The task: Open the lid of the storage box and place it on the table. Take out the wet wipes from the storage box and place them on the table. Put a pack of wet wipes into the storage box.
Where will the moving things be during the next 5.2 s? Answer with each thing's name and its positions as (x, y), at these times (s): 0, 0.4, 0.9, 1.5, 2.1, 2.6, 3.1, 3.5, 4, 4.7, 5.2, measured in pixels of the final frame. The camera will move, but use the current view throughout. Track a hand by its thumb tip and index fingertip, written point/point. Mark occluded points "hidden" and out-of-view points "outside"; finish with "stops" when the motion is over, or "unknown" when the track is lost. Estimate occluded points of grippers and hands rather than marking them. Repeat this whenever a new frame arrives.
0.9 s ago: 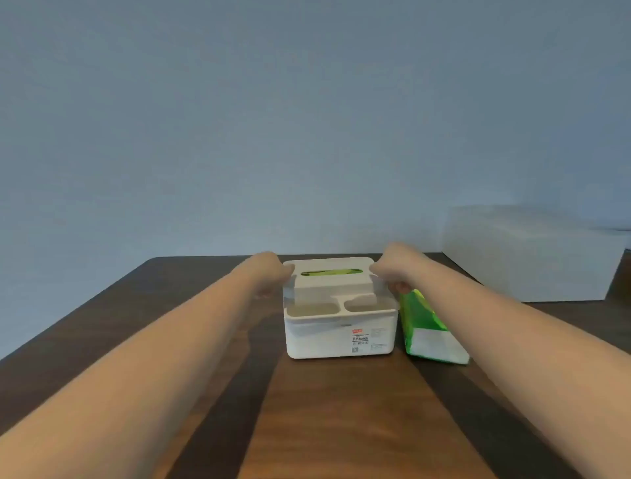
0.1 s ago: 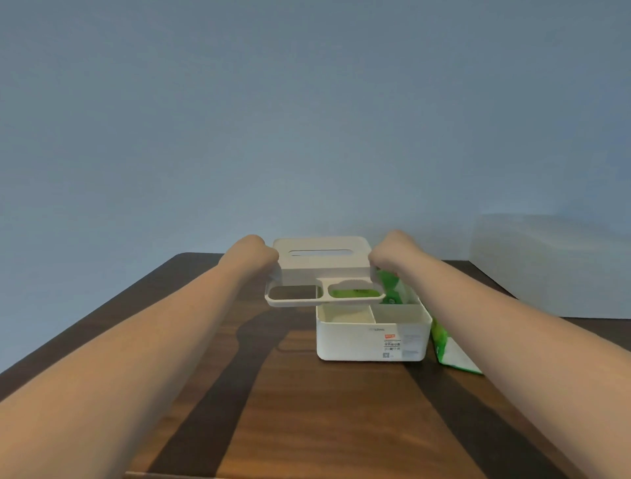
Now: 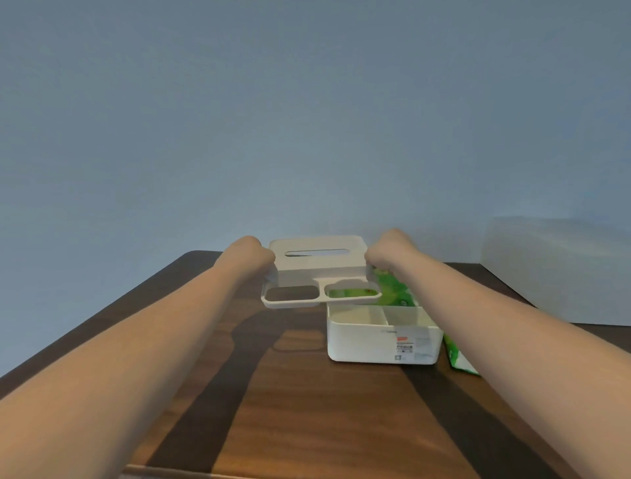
white slotted box lid: (319, 271) (266, 286) (249, 320) (247, 321) (258, 321) stops
flat green wet wipes pack: (381, 289) (381, 289) (381, 289) (381, 289) (381, 289) (376, 285) (359, 247) (332, 243) (312, 272) (308, 276) (308, 276)
full green wet wipes pack: (460, 354) (460, 354) (460, 354) (460, 354) (460, 354) (480, 340) (466, 293) (420, 239) (379, 273) (389, 287) (379, 284)
left hand: (257, 265)/(262, 269) (204, 289)/(209, 293) (192, 315)/(195, 321) (208, 296)/(209, 298) (341, 269)/(325, 271) (347, 277)/(344, 274) (324, 239)/(326, 240) (295, 240)/(302, 242) (278, 266)/(287, 263) (271, 270)/(273, 272) (243, 278)/(244, 278)
right hand: (375, 282)/(379, 268) (318, 269)/(317, 271) (295, 307)/(295, 312) (296, 293)/(295, 298) (416, 271)/(413, 270) (434, 321)/(453, 296) (443, 278)/(457, 258) (398, 233)/(403, 197) (362, 286)/(340, 241) (367, 299)/(341, 269) (319, 256)/(320, 254)

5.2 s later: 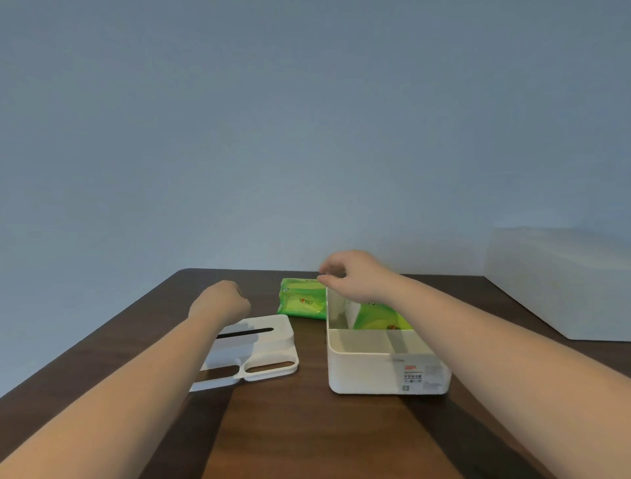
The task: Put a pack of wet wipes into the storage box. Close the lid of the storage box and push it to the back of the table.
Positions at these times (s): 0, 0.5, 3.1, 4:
white slotted box lid: (240, 349) (240, 350) (382, 315) (383, 316)
left hand: (236, 301)/(237, 300) (207, 324)/(193, 320) (331, 288)/(338, 295) (336, 328)/(344, 323)
right hand: (317, 277)/(318, 275) (280, 338)/(287, 339) (419, 289)/(425, 312) (439, 333)/(423, 323)

